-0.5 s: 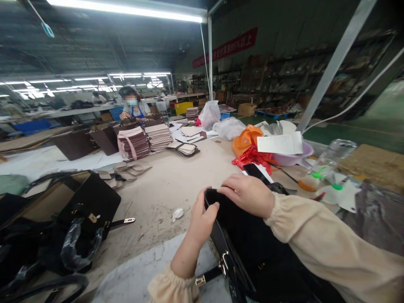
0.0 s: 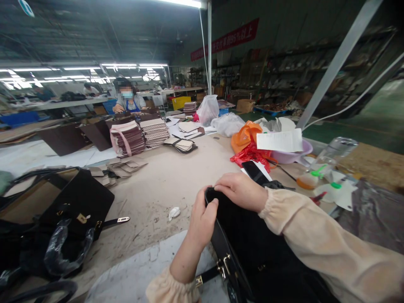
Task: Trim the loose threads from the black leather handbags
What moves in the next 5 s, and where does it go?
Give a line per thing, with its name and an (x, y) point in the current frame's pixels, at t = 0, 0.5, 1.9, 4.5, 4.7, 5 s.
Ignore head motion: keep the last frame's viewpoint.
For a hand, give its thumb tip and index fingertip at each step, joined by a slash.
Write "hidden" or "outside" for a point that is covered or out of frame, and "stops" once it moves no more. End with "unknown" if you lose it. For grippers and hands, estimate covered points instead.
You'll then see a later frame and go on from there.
black leather handbag: (252, 252) (255, 257) (258, 272) (260, 269) stops
small white cloth wad: (174, 213) (174, 213) hidden (168, 205) (173, 209) (181, 215)
thin pointed stick tool: (249, 201) (242, 195) hidden hidden (293, 217) (247, 184)
left hand: (214, 200)/(214, 189) (211, 193)/(212, 188) (220, 198)/(217, 195) (169, 204)/(169, 208) unknown
right hand: (215, 187)/(215, 191) (245, 189)/(241, 196) (314, 266)/(309, 278) unknown

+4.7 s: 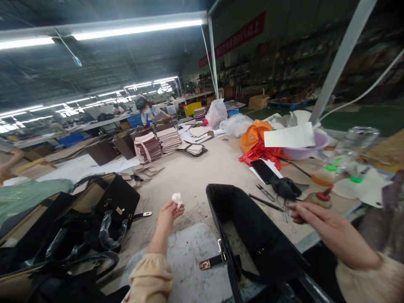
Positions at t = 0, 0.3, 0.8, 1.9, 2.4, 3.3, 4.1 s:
black leather handbag: (252, 248) (252, 248) (246, 243) (246, 237) stops
small white cloth wad: (185, 204) (192, 208) (204, 206) (220, 173) (212, 182) (214, 182) (221, 184)
thin pointed stick tool: (290, 207) (240, 178) hidden hidden hidden hidden hidden
right hand: (297, 210)/(288, 209) (242, 185)/(236, 181) (227, 190)/(222, 186) (222, 177)/(217, 172) (217, 186)/(213, 187) (221, 187)/(217, 189) (226, 186)/(224, 189)

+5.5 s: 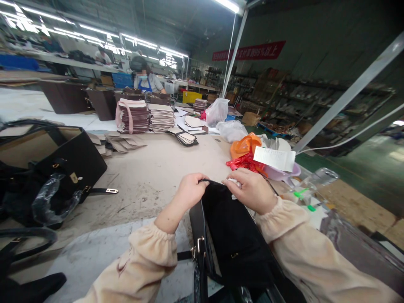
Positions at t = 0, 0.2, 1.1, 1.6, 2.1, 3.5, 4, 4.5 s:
black leather handbag: (227, 242) (227, 242) (226, 241) (226, 241) (226, 242) (231, 250) (222, 252) (216, 254)
small white cloth wad: (234, 185) (233, 185) (233, 190) hidden hidden (272, 254) (265, 262) (260, 275)
left hand: (207, 183)/(211, 184) (207, 183)/(211, 185) (207, 183)/(211, 184) (206, 183)/(211, 184) (207, 183)/(210, 184) (215, 184)/(213, 185) (182, 236)/(189, 231) outside
right hand: (227, 180)/(229, 184) (227, 177)/(227, 174) (224, 178)/(225, 180) (219, 183)/(217, 185) (220, 182)/(218, 183) (272, 236)/(266, 243) (264, 262)/(256, 254) (250, 285)/(239, 276)

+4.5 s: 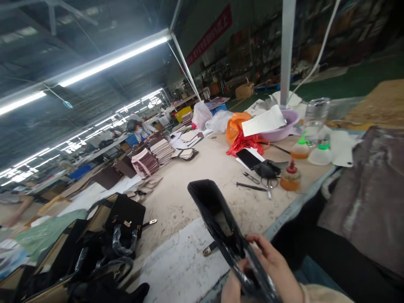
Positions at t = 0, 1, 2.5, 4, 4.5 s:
black leather handbag: (221, 231) (183, 224) (193, 228) (174, 197) (207, 185)
small white cloth wad: (267, 233) (272, 260) (249, 212) hidden (245, 215)
thin pointed stick tool: hidden (258, 240) hidden (219, 216) (234, 187)
left hand: (266, 294)/(253, 269) (132, 261)/(130, 251) (130, 243)/(143, 231) (221, 239)/(222, 232) (242, 250)/(239, 238)
right hand: (251, 243)/(247, 240) (263, 241)/(258, 239) (251, 213)/(248, 212) (226, 224)/(219, 218) (250, 211)/(237, 189)

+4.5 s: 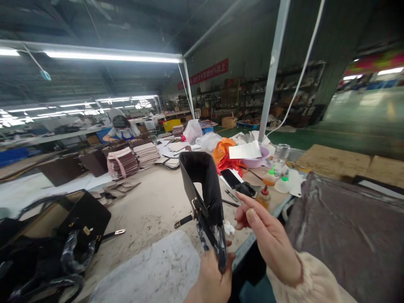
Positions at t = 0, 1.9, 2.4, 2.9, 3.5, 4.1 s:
black leather handbag: (202, 194) hidden hidden hidden (201, 235) (181, 246)
thin pointed stick tool: (235, 194) (214, 266) (218, 269) (219, 270) hidden hidden
right hand: (248, 213)/(236, 197) (221, 267)/(214, 264) (223, 270)/(222, 271) (226, 271)/(222, 275) (224, 254)/(223, 244) (232, 244)/(231, 239)

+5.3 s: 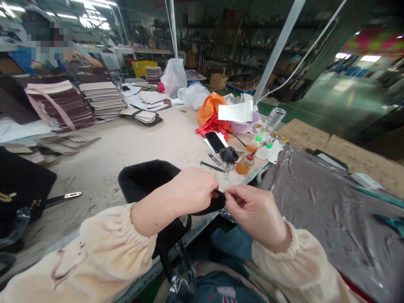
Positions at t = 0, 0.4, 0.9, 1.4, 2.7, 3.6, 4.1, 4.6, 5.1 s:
black leather handbag: (161, 202) (160, 202) (160, 203) (160, 202) (161, 195) (175, 185) (177, 185) (180, 185) (181, 183)
thin pointed stick tool: hidden hidden hidden (221, 195) (222, 194) (211, 174) (214, 177) hidden hidden
left hand: (215, 191)/(209, 195) (213, 191)/(210, 196) (213, 192)/(209, 196) (214, 193)/(209, 197) (215, 191)/(212, 195) (226, 193)/(225, 195) (227, 194)/(221, 198) (223, 185)/(227, 189) (224, 187)/(228, 191)
right hand: (230, 197)/(225, 200) (230, 200)/(224, 198) (231, 200)/(227, 204) (227, 200)/(221, 201) (223, 200)/(218, 195) (228, 197)/(221, 197) (227, 197)/(224, 200) (226, 194)/(225, 199) (226, 194)/(223, 196)

